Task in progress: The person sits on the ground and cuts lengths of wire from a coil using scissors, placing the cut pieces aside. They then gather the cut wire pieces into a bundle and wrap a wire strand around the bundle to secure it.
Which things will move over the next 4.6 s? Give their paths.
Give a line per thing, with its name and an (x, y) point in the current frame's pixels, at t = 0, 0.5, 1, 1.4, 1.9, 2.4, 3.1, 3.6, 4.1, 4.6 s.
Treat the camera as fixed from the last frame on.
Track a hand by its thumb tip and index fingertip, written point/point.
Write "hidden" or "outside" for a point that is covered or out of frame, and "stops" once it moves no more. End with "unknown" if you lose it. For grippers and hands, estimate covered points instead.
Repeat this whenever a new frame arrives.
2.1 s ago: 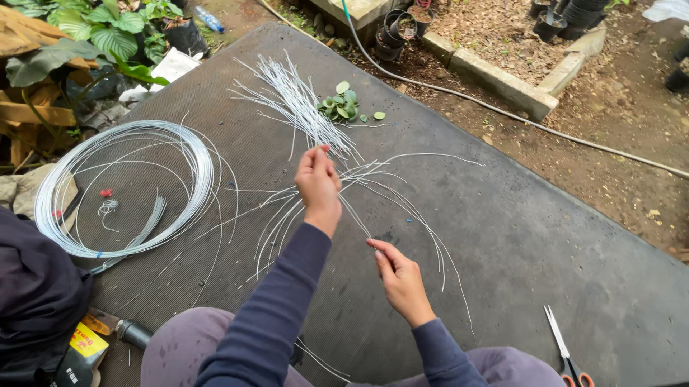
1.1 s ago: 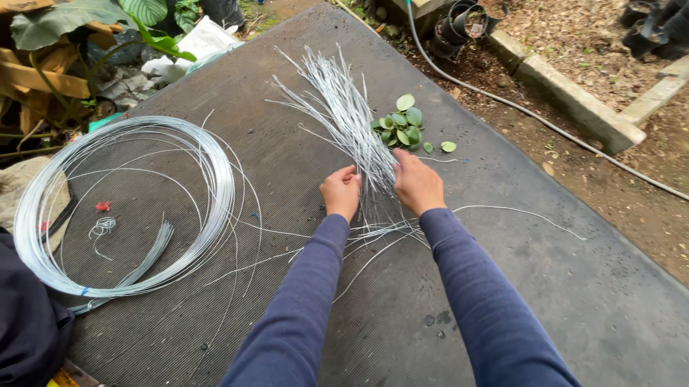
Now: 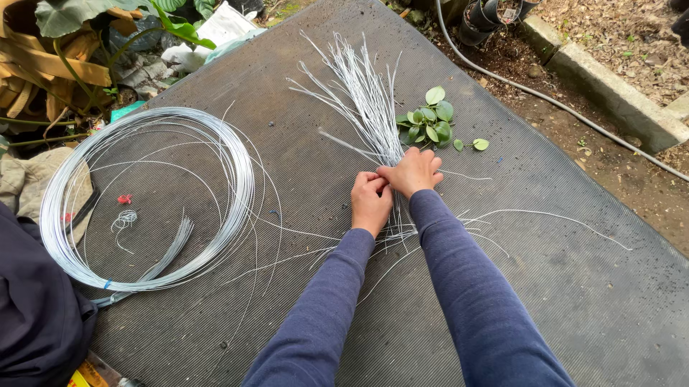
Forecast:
bundle of cut silver wires: (376, 120) (370, 119) (380, 100) (361, 72) (419, 34) (524, 114) (555, 194) (569, 195) (572, 197) (549, 191)
bunch of green leaves: (428, 121) (428, 121) (428, 121) (428, 121) (428, 121) (428, 121) (420, 115) (408, 79) stops
left hand: (389, 185)/(388, 181) (384, 189)/(388, 184) (374, 182)/(379, 176) (425, 140)/(390, 81) outside/(429, 23) (470, 119)/(507, 111) (439, 160)/(448, 137) (399, 95)/(413, 79) (474, 149)/(475, 148) (477, 135)/(472, 94)
right hand: (378, 172)/(409, 158) (381, 167)/(395, 159) (403, 149)/(409, 141) (413, 151)/(420, 139) (476, 163)/(533, 108) (504, 194)/(492, 197) (496, 245)/(486, 245) (501, 256)/(489, 255) (500, 254)/(487, 253) (486, 236)/(476, 235)

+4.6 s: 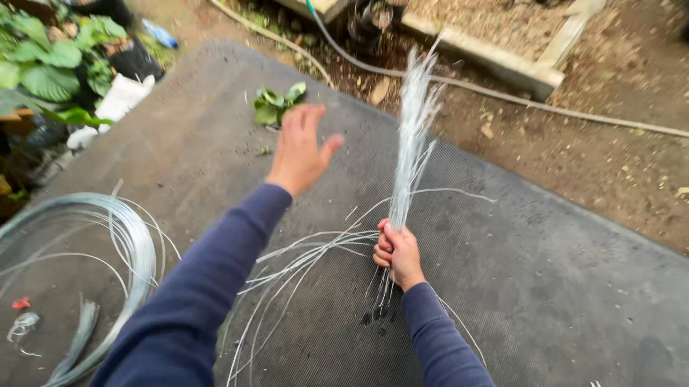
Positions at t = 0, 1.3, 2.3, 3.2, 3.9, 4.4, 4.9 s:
bundle of cut silver wires: (407, 172) (456, 295) (470, 277) (395, 283) (373, 273) (365, 246) (346, 283)
left hand: (339, 141)/(321, 109) (454, 338)/(443, 334) (430, 372)/(481, 359) (417, 324)/(397, 280) (396, 297)/(389, 296) (407, 301)/(401, 303) (379, 307)/(386, 313)
right hand: (388, 224)/(381, 226) (686, 211)/outside (416, 271)/(420, 247) (373, 310)/(375, 292) (355, 334)/(374, 290) (364, 316)/(368, 302) (360, 328)/(364, 294)

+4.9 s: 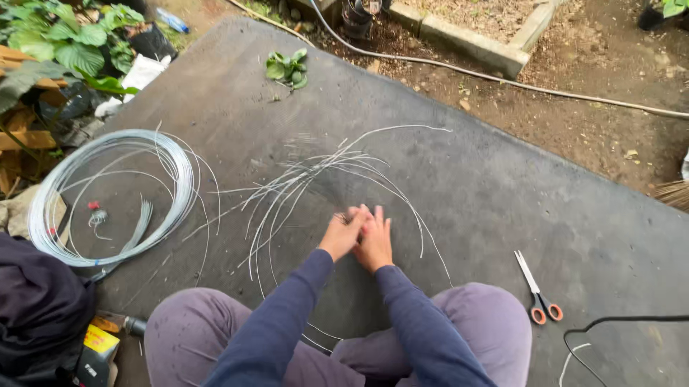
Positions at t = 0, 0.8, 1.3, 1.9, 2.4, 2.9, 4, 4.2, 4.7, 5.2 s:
bundle of cut silver wires: (339, 199) (274, 181) (296, 190) (448, 123) (514, 193) (512, 189) (359, 138) (379, 137) (396, 136) (533, 211)
left hand: (364, 211)/(370, 218) (338, 188)/(351, 206) (333, 193)/(343, 210) (396, 187)/(380, 168) (396, 219)/(417, 204) (370, 219)/(392, 197) (352, 113)/(367, 135) (371, 109)/(383, 133) (390, 104)/(405, 121) (399, 191)/(389, 183)
right hand: (350, 237)/(354, 212) (350, 230)/(360, 227) (345, 228)/(350, 218) (452, 186)/(457, 205) (492, 219)/(490, 240) (485, 221)/(483, 224) (385, 218)/(398, 200) (393, 203)/(408, 202) (424, 210)/(428, 224) (503, 232)/(505, 249)

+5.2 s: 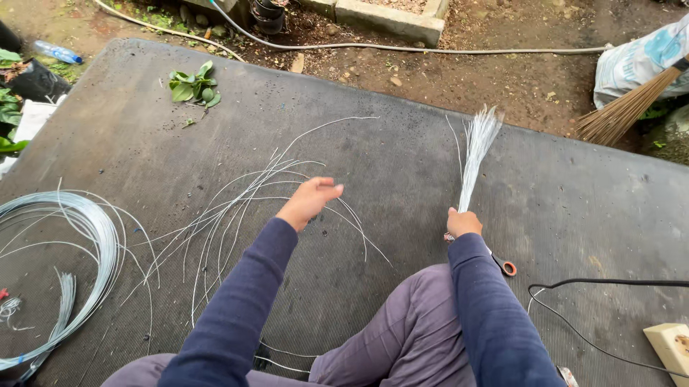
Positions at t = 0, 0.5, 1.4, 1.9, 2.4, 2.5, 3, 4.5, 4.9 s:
bundle of cut silver wires: (470, 177) (462, 183) stops
long curved wire strand: hidden hidden (289, 179) (279, 179) (282, 171) (291, 160) (312, 144) (262, 129) (328, 118)
left hand: (341, 189)/(332, 181) (250, 176)/(299, 166) (257, 262)/(233, 240) (256, 257)/(240, 246) (209, 240)/(157, 226) (210, 240)/(156, 219) (225, 236)/(182, 216) (270, 246)/(275, 239) (303, 246)/(301, 216)
right hand: (451, 201)/(457, 216) (421, 197)/(452, 179) (374, 222)/(373, 209) (359, 237)/(371, 226) (379, 217)/(375, 212) (391, 215)/(387, 210) (435, 214)/(434, 210) (340, 214)/(336, 211) (330, 218)/(324, 215)

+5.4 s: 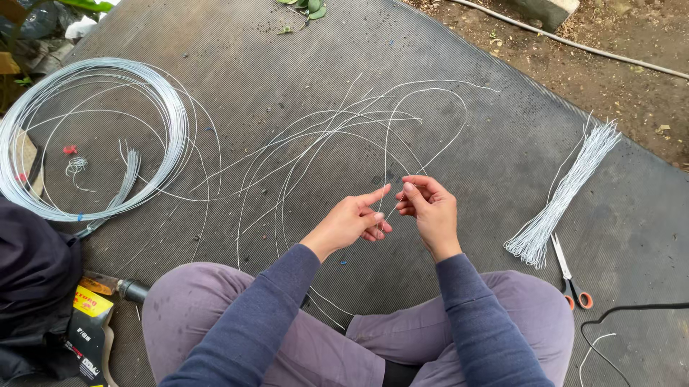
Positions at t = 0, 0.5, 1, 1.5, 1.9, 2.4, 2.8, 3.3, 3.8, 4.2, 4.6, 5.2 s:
long curved wire strand: (436, 89) (431, 97) (427, 122) (447, 135) (450, 111) (440, 122) (461, 120) (489, 145) (455, 127) (450, 121) (428, 172) (374, 174)
left hand: (380, 213)/(388, 185) (385, 219)/(391, 210) (377, 204)/(382, 204) (366, 188)/(346, 152) (368, 190)/(343, 152) (370, 191)/(347, 156) (371, 193)/(348, 154) (371, 194)/(347, 153) (370, 194)/(346, 152) (369, 192)/(345, 151) (371, 191)/(369, 167) (315, 149)/(320, 150)
right hand: (411, 184)/(405, 179) (406, 184)/(400, 178) (385, 205)/(377, 194) (389, 196)/(389, 186) (385, 200)/(383, 189) (383, 201)/(383, 191) (386, 199)/(385, 190) (388, 197)/(387, 190) (385, 200)/(383, 192) (385, 200)/(384, 192) (390, 196)/(391, 191) (410, 195)/(412, 185)

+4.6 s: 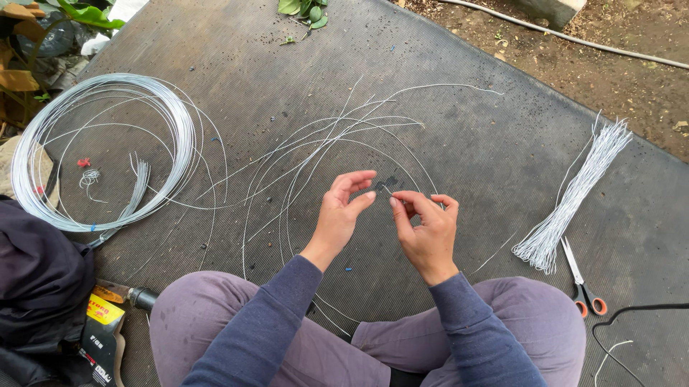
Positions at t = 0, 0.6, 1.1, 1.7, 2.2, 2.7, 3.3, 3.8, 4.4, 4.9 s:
long curved wire strand: (431, 177) (378, 180) (476, 156) (537, 122) (542, 127) (551, 128) (505, 100) (430, 6) (394, 13) (384, 3)
left hand: (374, 197)/(372, 173) (318, 156)/(323, 157) (279, 141)/(284, 144) (372, 215)/(366, 216) (377, 224)/(375, 226) (380, 243)/(379, 244) (376, 221)/(378, 224) (380, 207)/(383, 211) (378, 206)/(381, 212) (381, 213)/(383, 218)
right hand: (393, 202)/(394, 197) (413, 200)/(415, 190) (536, 171)/(537, 176) (573, 162)/(537, 167) (562, 160)/(525, 166) (564, 162)/(540, 159) (522, 163)/(532, 151) (396, 200)/(392, 195) (395, 203)/(389, 196) (389, 207)/(384, 199)

